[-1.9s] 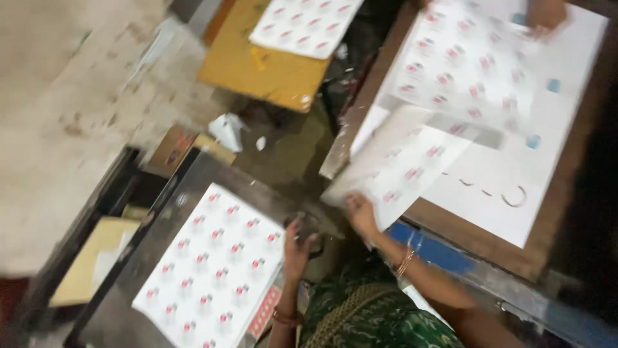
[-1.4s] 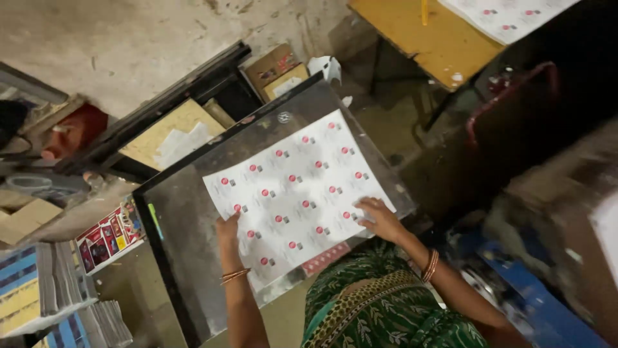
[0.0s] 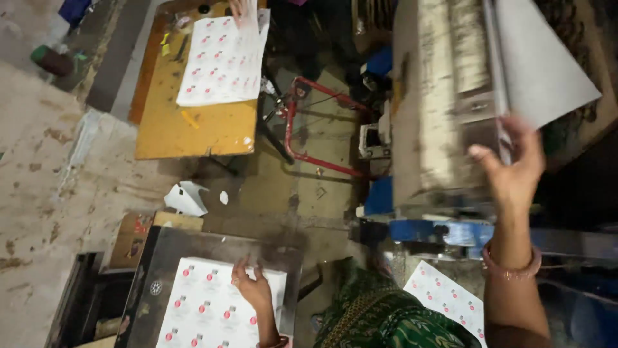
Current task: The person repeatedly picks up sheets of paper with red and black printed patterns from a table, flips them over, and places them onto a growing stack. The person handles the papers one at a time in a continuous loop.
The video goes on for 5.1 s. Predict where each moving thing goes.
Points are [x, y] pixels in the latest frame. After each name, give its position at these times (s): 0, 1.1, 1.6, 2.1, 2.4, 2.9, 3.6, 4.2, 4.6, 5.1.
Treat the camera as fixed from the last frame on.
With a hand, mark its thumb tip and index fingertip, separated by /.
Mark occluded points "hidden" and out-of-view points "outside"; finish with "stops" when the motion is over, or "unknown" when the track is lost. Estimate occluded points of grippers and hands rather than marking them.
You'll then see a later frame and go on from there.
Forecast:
printed paper sheet: [541, 68] outside [211, 344] [214, 326] [214, 326] [214, 326] hidden hidden hidden hidden
printed paper sheet: hidden hidden hidden hidden [569, 64] [432, 90] [209, 347] [222, 333] [219, 324] [219, 324]
printed paper sheet: hidden hidden hidden hidden hidden [366, 40] hidden hidden hidden [496, 52]
left hand: [257, 266]/[246, 258] outside outside outside [252, 274]/[243, 267] [294, 250]/[283, 242] outside outside [209, 318]/[194, 319] [275, 244]/[266, 236]
right hand: [462, 147]/[501, 119] [267, 303]/[257, 298] [281, 279]/[265, 258] [301, 269]/[292, 253] [418, 175]/[428, 150] [398, 140]/[402, 134] [280, 300]/[267, 294] [288, 266]/[277, 251] [323, 249]/[313, 239] [500, 98]/[546, 86]

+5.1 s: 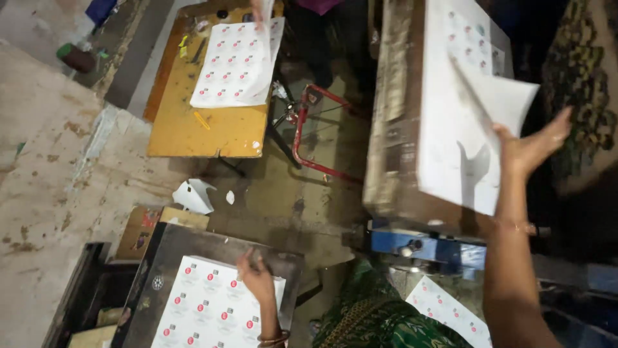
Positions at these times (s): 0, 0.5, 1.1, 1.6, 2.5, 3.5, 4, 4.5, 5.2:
printed paper sheet: [488, 87] [293, 204] outside [198, 344] [219, 295] hidden hidden hidden hidden
printed paper sheet: hidden [374, 92] hidden hidden [532, 56] [215, 333] [229, 321] [212, 313] [212, 313]
left hand: [260, 258]/[251, 249] [257, 268]/[255, 260] outside outside [274, 252]/[261, 246] outside outside [211, 309]/[198, 307] [281, 244]/[272, 239]
right hand: [491, 131]/[537, 124] [279, 286]/[266, 277] [269, 307]/[246, 286] [278, 283]/[267, 261] [510, 100]/[544, 104] [265, 301]/[252, 292] [282, 270]/[269, 249] [322, 249]/[315, 238] [400, 119]/[400, 118]

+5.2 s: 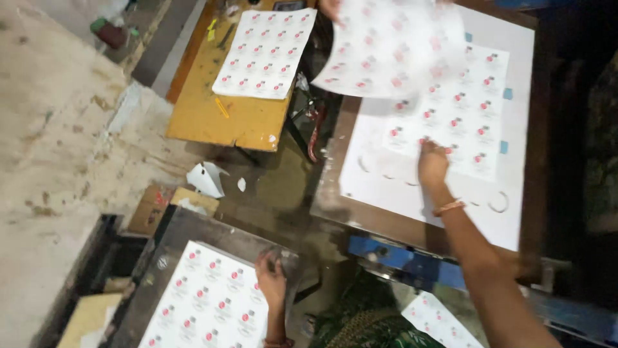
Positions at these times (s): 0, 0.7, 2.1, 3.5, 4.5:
printed paper sheet: [449, 121] [416, 179] [237, 293] hidden hidden
printed paper sheet: [396, 48] [396, 48] [396, 48] [207, 320] [209, 298]
left hand: [280, 256]/[272, 249] [282, 224]/[275, 213] [201, 286]/[192, 280] outside [238, 261]/[232, 255]
right hand: [422, 147]/[423, 146] [375, 234]/[378, 231] [529, 186]/[616, 181] [281, 293]/[255, 276] [473, 192]/[493, 184]

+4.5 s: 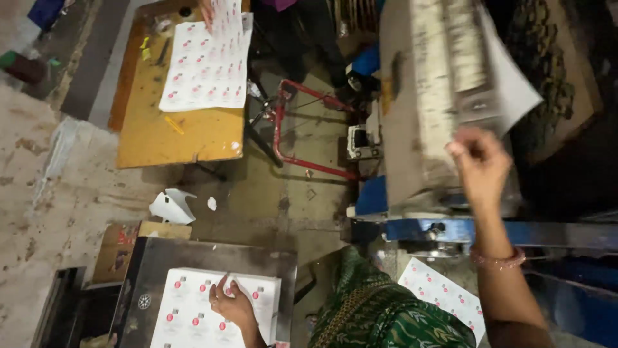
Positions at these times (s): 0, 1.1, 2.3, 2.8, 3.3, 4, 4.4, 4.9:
printed paper sheet: [510, 82] [195, 235] [201, 327] [201, 327] [201, 327] hidden hidden hidden
printed paper sheet: hidden hidden hidden [500, 45] [259, 259] outside outside [220, 333]
left hand: [232, 284]/[224, 279] outside/[175, 307] outside [224, 306]/[208, 309] [231, 309]/[229, 310] outside outside [233, 312]/[222, 309]
right hand: [443, 150]/[456, 138] [222, 329]/[198, 302] [300, 263]/[295, 256] [467, 107]/[516, 100] [275, 314]/[256, 306] [259, 290]/[241, 262] [283, 288]/[270, 274] [402, 171]/[402, 173]

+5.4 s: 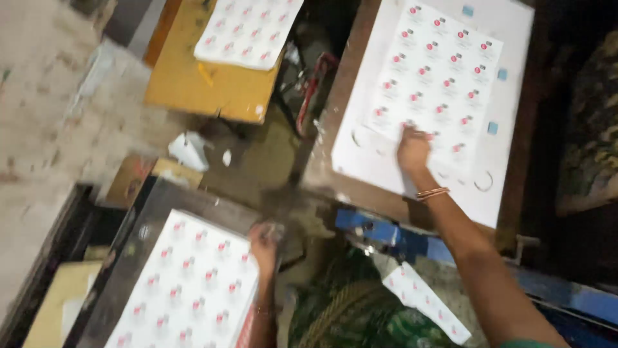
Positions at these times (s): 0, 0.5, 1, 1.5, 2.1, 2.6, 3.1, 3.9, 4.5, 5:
printed paper sheet: [435, 87] [276, 169] [193, 245] [195, 291] [197, 285] stops
printed paper sheet: hidden hidden hidden hidden hidden [333, 80] [333, 80] [333, 80] [333, 80] [449, 101]
left hand: [271, 232]/[268, 225] [244, 233]/[240, 213] [149, 297]/[157, 302] [115, 337]/[94, 337] [151, 304]/[133, 304] [220, 275]/[229, 268] [288, 299]/[294, 287] [175, 305]/[191, 293] [323, 231]/[332, 224] [310, 225]/[300, 212]
right hand: [401, 139]/[403, 134] [251, 243]/[243, 215] [196, 278]/[185, 256] [274, 259]/[252, 232] [238, 252]/[230, 236] [251, 263]/[242, 251] [245, 307]/[250, 299] [231, 325]/[211, 266] [477, 186]/[481, 173] [409, 131]/[414, 138]

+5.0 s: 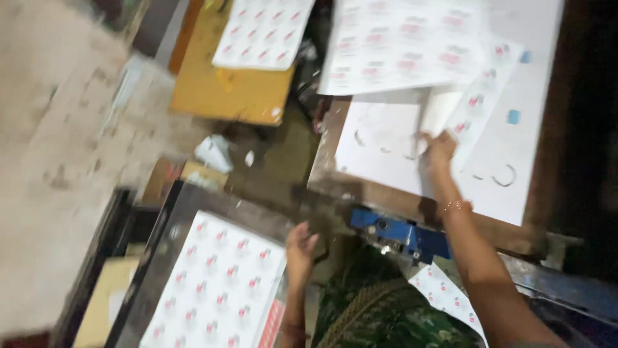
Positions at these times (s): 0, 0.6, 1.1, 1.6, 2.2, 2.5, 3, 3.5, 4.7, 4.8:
printed paper sheet: [468, 106] [197, 290] [211, 291] [217, 283] [217, 283] [217, 283] hidden hidden hidden hidden
printed paper sheet: [406, 43] hidden hidden hidden [563, 81] [407, 113] [204, 286] [230, 277] [194, 330] [194, 330]
left hand: [315, 237]/[305, 224] [187, 344]/[182, 339] [165, 320]/[153, 317] [204, 280]/[192, 280] [289, 228]/[282, 220] [316, 231]/[304, 215] [170, 332]/[164, 330] [170, 310]/[170, 305] [191, 308]/[178, 308] [195, 310]/[182, 311]
right hand: [424, 138]/[430, 144] [247, 282]/[239, 271] [285, 252]/[270, 232] [321, 241]/[319, 234] [544, 141]/[607, 136] [366, 166]/[362, 165] [268, 265]/[259, 256] [296, 241]/[286, 218] unknown

